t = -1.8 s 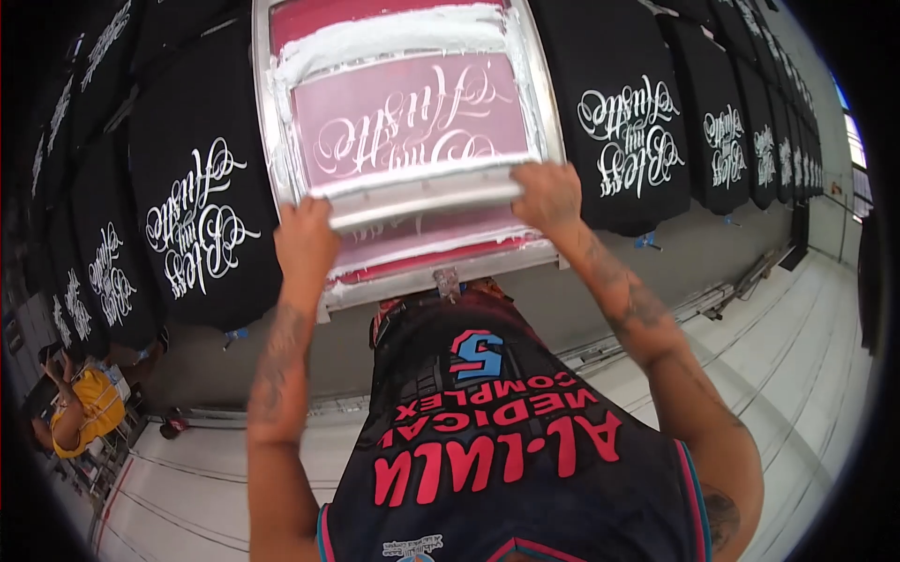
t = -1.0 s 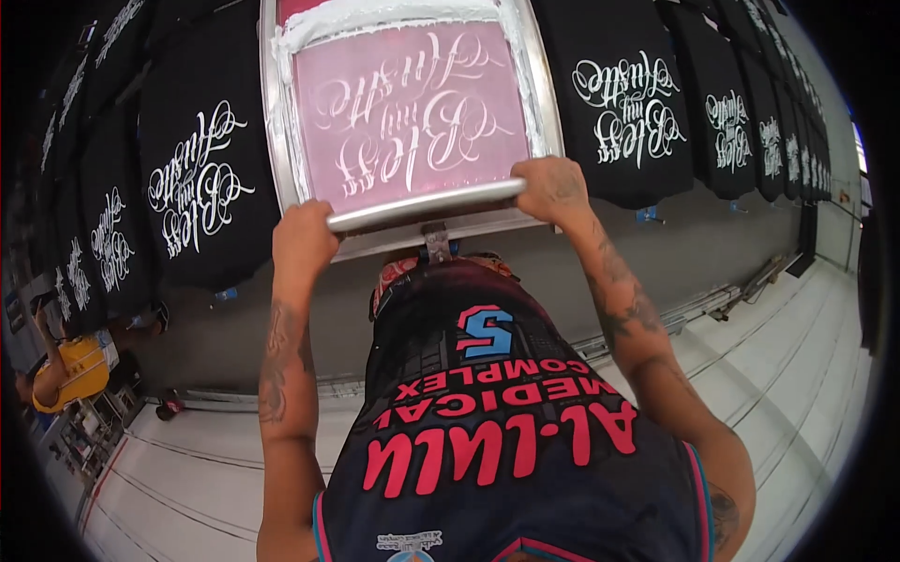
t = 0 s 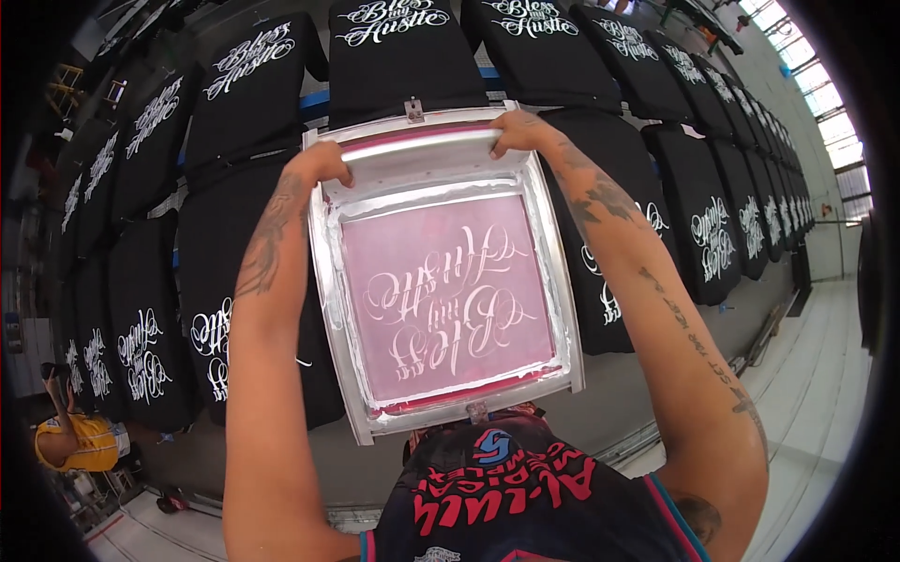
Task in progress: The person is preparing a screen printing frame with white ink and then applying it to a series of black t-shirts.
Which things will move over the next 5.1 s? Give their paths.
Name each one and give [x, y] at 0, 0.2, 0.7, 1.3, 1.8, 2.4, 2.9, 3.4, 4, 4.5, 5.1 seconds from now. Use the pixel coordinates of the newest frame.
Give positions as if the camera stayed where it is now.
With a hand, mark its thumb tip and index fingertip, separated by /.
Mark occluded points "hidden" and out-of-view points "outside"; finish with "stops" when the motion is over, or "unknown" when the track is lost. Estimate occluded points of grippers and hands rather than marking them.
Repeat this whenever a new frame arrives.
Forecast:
aluminum squeegee: [418, 153] [418, 160] [418, 167] [471, 359] [503, 283] [632, 263] [679, 235] [676, 243] [614, 176] [641, 292] [645, 330]
screen printing frame with pink mesh: [440, 274] [440, 274] [433, 271] [447, 275] [443, 294] [548, 274] [618, 246] [607, 258] [592, 256] [604, 241] [604, 241]
left hand: [350, 187]/[336, 172] [361, 205]/[352, 185] [474, 426]/[475, 440] [489, 420]/[490, 437] [385, 394]/[377, 397] [414, 385]/[421, 387] [531, 334]/[522, 346] [521, 329]/[512, 341] [530, 316]/[509, 313] [588, 319]/[596, 301] [592, 360]/[598, 345]
right hand: [497, 155]/[490, 134] [469, 162]/[456, 141] [442, 164]/[430, 147] [508, 350]/[490, 341] [538, 314]/[546, 295] [643, 280]/[631, 269] [689, 246]/[677, 237] [682, 239]/[672, 239] [646, 189]/[638, 170] [676, 286]/[677, 273] [683, 320]/[680, 311]

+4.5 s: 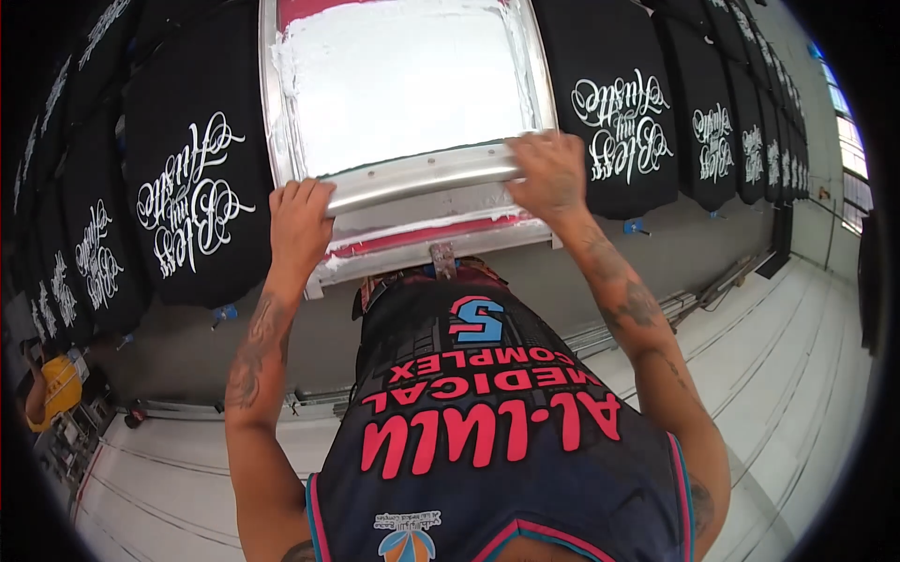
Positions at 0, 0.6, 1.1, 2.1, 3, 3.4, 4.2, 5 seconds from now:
aluminum squeegee: [422, 176] [437, 233] [410, 95] [399, 25] [428, 207] [403, 10] [398, 19] [415, 88]
left hand: [321, 212]/[330, 188] [336, 266]/[342, 247] [308, 128]/[299, 112] [303, 47]/[299, 42] [330, 230]/[330, 221] [308, 25]/[301, 19] [418, 262]/[418, 282] [449, 270]/[452, 288]
right hand: [514, 174]/[514, 154] [531, 229]/[522, 215] [508, 95]/[511, 81] [489, 26]/[490, 19] [526, 197]/[521, 187] [490, 11]/outside [437, 13]/outside [456, 83]/[434, 70]

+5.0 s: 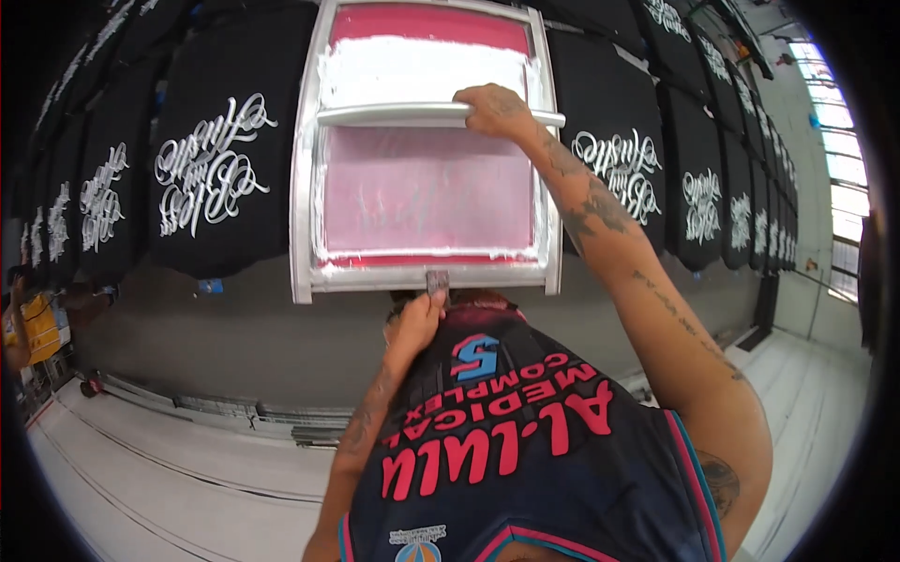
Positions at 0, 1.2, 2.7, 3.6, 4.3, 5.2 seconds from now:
aluminum squeegee: [439, 117] [576, 163] [671, 190] [609, 142] [624, 259] [629, 254]
screen printing frame with pink mesh: [429, 143] [466, 148] [594, 168] [608, 159] stops
left hand: [440, 292]/[438, 313] [310, 218]/[328, 234] [510, 210]/[496, 236] [564, 161]/[564, 130] [566, 272]/[577, 252] [575, 241]/[581, 231]
right hand: [476, 118]/[459, 104] [590, 181]/[579, 170] [679, 197]/[667, 190] [629, 151]/[622, 139] [662, 270]/[658, 259] [664, 247]/[661, 235]

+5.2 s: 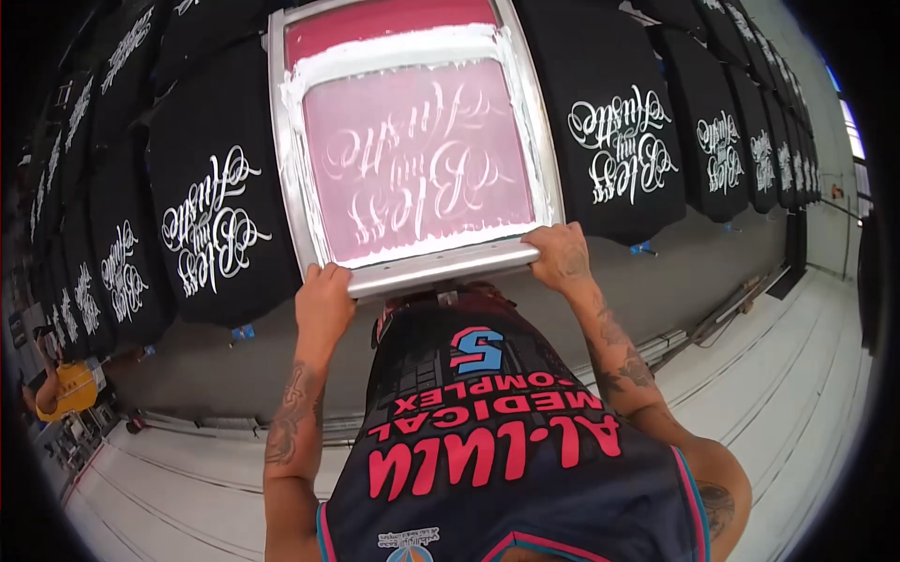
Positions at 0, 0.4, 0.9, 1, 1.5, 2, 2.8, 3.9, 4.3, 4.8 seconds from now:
aluminum squeegee: [442, 267] [436, 244] [415, 116] [432, 204] [444, 275] [408, 79] [433, 226] [396, 41] [391, 24] [400, 66]
left hand: [339, 276]/[341, 263] [342, 265]/[343, 253] [323, 146]/[311, 133] [331, 233]/[328, 222] [350, 299]/[352, 286] [318, 103]/[310, 93] [338, 255]/[338, 245] [373, 220]/[373, 215] [446, 303]/[452, 322] [454, 299]/[459, 321]
right hand: [533, 234]/[523, 217] [533, 237]/[526, 223] [514, 113]/[510, 100] [534, 191]/[524, 178] [532, 267]/[525, 250] [501, 74]/[496, 60] [530, 219]/[526, 207] [440, 44]/[434, 25] [411, 25]/[400, 4] [437, 67]/[422, 51]

